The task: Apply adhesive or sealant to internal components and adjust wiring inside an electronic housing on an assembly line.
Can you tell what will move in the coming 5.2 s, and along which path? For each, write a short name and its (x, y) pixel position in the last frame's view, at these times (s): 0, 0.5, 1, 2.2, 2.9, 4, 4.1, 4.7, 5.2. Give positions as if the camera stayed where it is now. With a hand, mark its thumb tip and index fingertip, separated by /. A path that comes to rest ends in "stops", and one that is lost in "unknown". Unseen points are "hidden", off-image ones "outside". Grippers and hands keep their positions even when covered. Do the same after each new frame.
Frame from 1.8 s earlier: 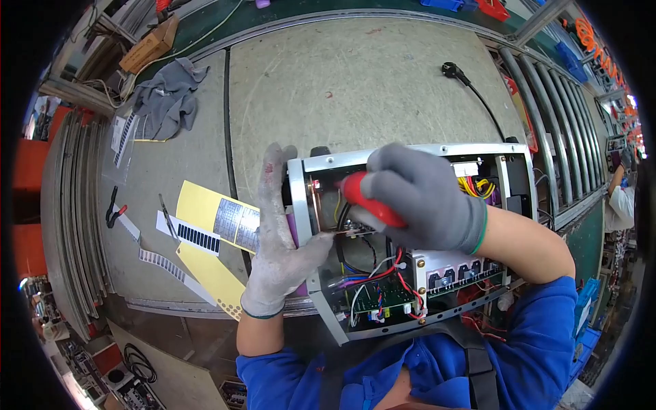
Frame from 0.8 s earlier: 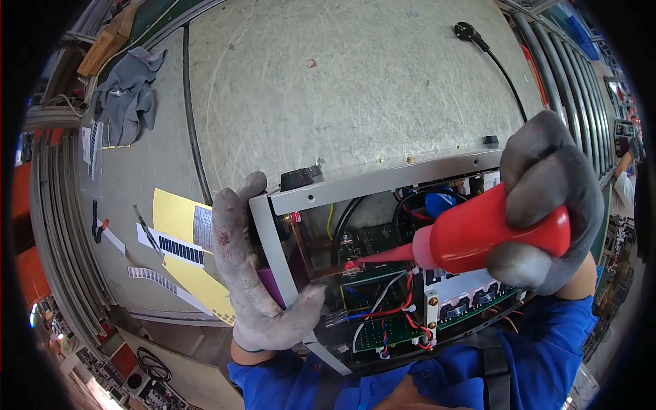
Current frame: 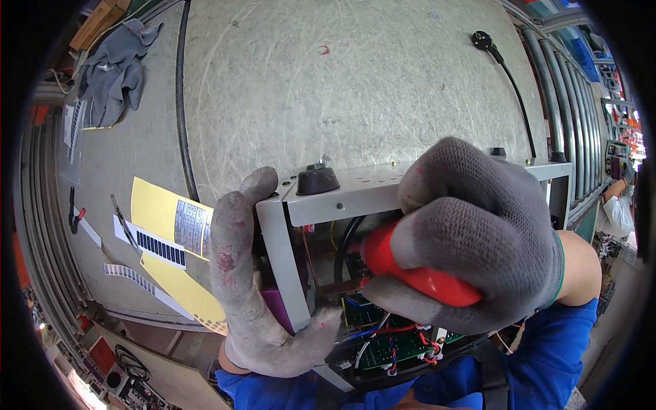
red adhesive squeeze bottle: (415, 264) (401, 282) (612, 233) (598, 252) (590, 268) (574, 275) (572, 277) (561, 290) (557, 284)
open metal electronics housing: (402, 272) (412, 264) (447, 249) stops
left hand: (383, 324)/(215, 195) (350, 311)/(221, 184) (409, 253)/(420, 102) (458, 222)/(477, 134) (455, 223)/(480, 137) (529, 177)/(513, 138) (534, 181)/(514, 146) (517, 182)/(496, 149) (519, 181)/(496, 155)
right hand: (376, 287)/(397, 253) (366, 272)/(402, 243) (631, 226)/(629, 214) (602, 249)/(610, 247) (587, 264)/(600, 274) (577, 278)/(588, 269) (571, 282)/(588, 275) (550, 285)/(578, 294) (545, 275)/(569, 292)

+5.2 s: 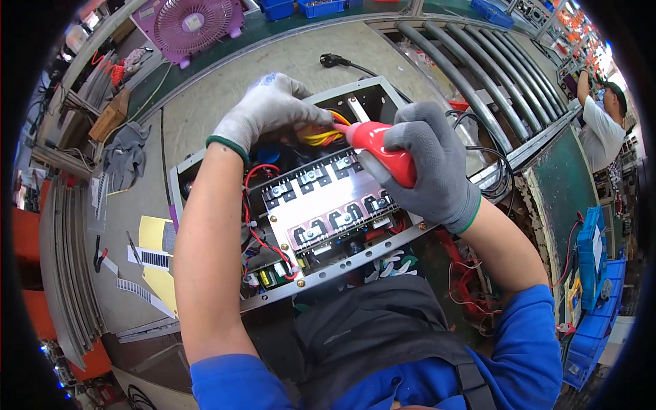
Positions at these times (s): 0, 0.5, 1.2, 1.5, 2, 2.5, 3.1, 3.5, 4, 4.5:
red adhesive squeeze bottle: (381, 147) (412, 146) (383, 168) (341, 173) (375, 162) (300, 310) (278, 315) (326, 288) (324, 289) (348, 281)
left hand: (327, 119)/(310, 117) (311, 120)/(296, 89) (309, 121)/(295, 88) (313, 129)/(298, 92) (289, 104)/(272, 72) (194, 289)/(167, 275) (216, 300)/(188, 294) (204, 303)/(171, 290) (211, 303)/(180, 285) (230, 288)/(218, 263)
right hand: (372, 154)/(394, 139) (403, 149)/(434, 132) (378, 171)/(397, 155) (349, 191)/(346, 178) (378, 166)/(397, 146) (306, 317)/(321, 304) (279, 320)/(286, 316) (330, 285)/(351, 271) (309, 291)/(335, 272) (341, 281)/(369, 261)

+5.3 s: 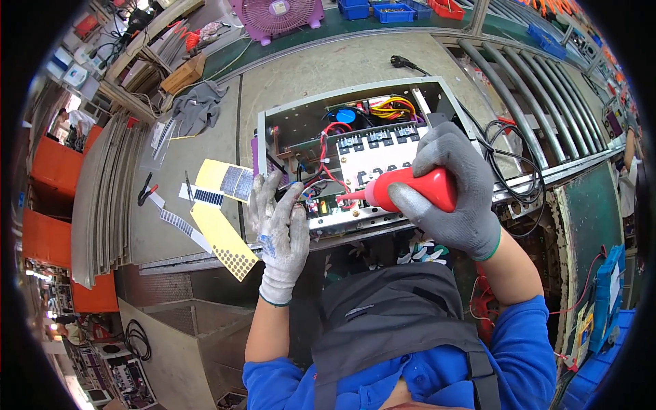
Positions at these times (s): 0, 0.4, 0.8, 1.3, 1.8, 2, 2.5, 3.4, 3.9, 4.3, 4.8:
red adhesive squeeze bottle: (406, 190) (411, 191) (454, 147) (452, 159) (455, 157) (451, 156) (455, 154) (487, 179) (474, 170) (494, 172) (541, 225)
open metal electronics housing: (365, 156) (365, 156) (365, 156) (365, 156) (365, 156) (365, 156) (365, 156) (364, 184) (365, 171) (373, 163) (355, 117)
left hand: (297, 209)/(299, 187) (333, 228)/(313, 186) (349, 222)/(346, 200) (354, 228)/(346, 216) (323, 221)/(316, 190) (325, 219)/(318, 193) (320, 197)/(316, 181) (278, 147)/(272, 141) (296, 200)/(272, 175) (392, 219)/(409, 192) (336, 80)/(345, 62)
right hand: (397, 190)/(422, 174) (410, 185)/(430, 168) (479, 134)/(474, 134) (478, 144)/(475, 140) (480, 140)/(470, 134) (476, 142)/(467, 133) (483, 135)/(472, 134) (517, 162)/(493, 149) (506, 153)/(485, 143) (530, 172)/(506, 158) (563, 223)/(553, 213)

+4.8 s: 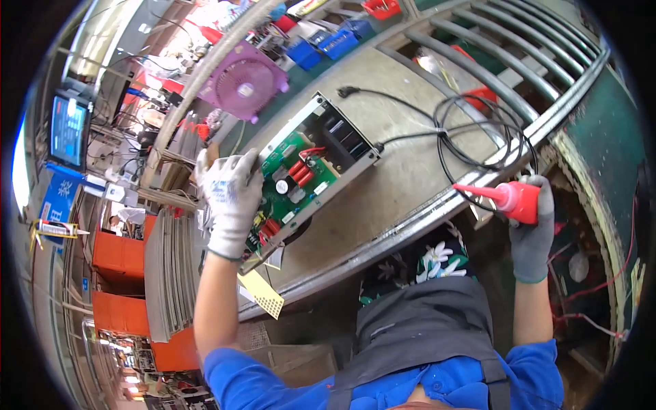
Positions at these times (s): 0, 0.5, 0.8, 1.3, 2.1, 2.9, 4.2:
red adhesive squeeze bottle: (517, 201) (351, 82) (299, 90) (293, 91) (291, 68) (297, 58) (250, 174)
open metal electronics housing: (292, 182) (285, 152) (284, 152) (284, 152) (284, 152) (284, 152) (275, 174)
left hand: (257, 169)/(255, 154) (258, 124)/(257, 112) (271, 136)/(281, 120) (271, 136)/(281, 120) (267, 135)/(276, 123) (218, 130)/(213, 119) (273, 237)/(231, 218)
right hand: (546, 185)/(531, 178) (355, 76)/(374, 60) (293, 93)/(306, 74) (284, 95)/(292, 78) (275, 65)/(293, 53) (277, 49)/(291, 53) (250, 165)/(252, 146)

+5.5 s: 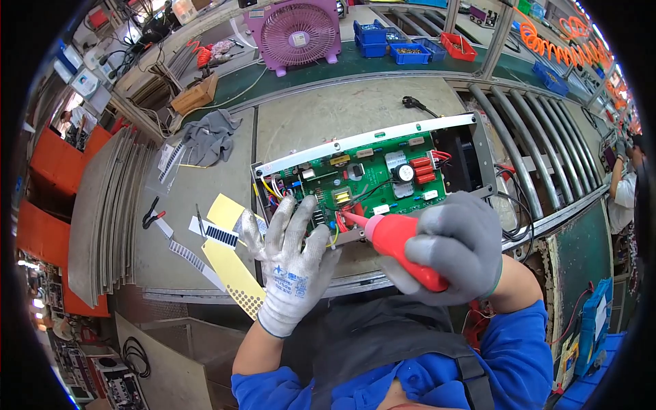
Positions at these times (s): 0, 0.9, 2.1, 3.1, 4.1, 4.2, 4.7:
red adhesive squeeze bottle: (402, 244) (453, 181) (332, 225) (383, 216) (364, 226) (363, 226) (345, 226)
open metal electronics housing: (369, 179) (363, 155) stops
left hand: (328, 253)/(325, 237) (309, 200)/(309, 178) (311, 167)/(301, 142) (301, 164)/(310, 138) (285, 197)/(306, 175) (285, 197)/(306, 175) (298, 157)/(309, 138)
right hand: (393, 264)/(412, 249) (465, 172)/(469, 163) (343, 241)/(327, 246) (384, 211)/(409, 205) (359, 219)/(380, 218) (360, 220)/(382, 218) (338, 223)/(355, 224)

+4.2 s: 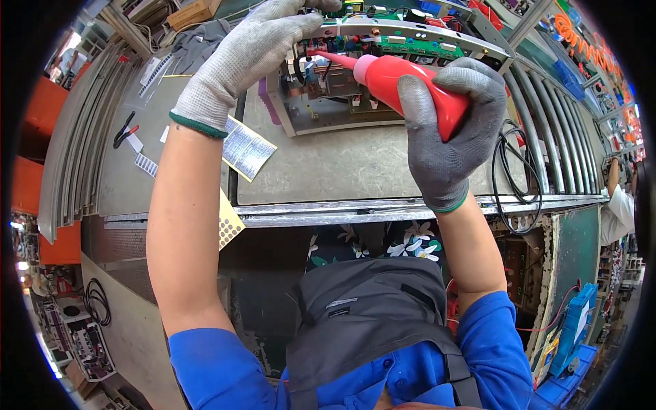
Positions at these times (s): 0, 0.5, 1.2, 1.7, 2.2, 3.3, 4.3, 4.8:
red adhesive squeeze bottle: (405, 89) (381, 80) (445, 125) (445, 88) (427, 45) (495, 171) (495, 68) (346, 21)
left hand: (300, 33)/(336, 9) (319, 14)/(335, 4) (326, 22)/(326, 2) outside outside (321, 75)/(309, 76) outside outside
right hand: (399, 83)/(438, 76) (367, 82)/(402, 70) (479, 114)/(460, 107) (457, 87)/(463, 77) (438, 40)/(451, 30) (514, 169)/(495, 163) (513, 61)/(514, 51) (345, 22)/outside

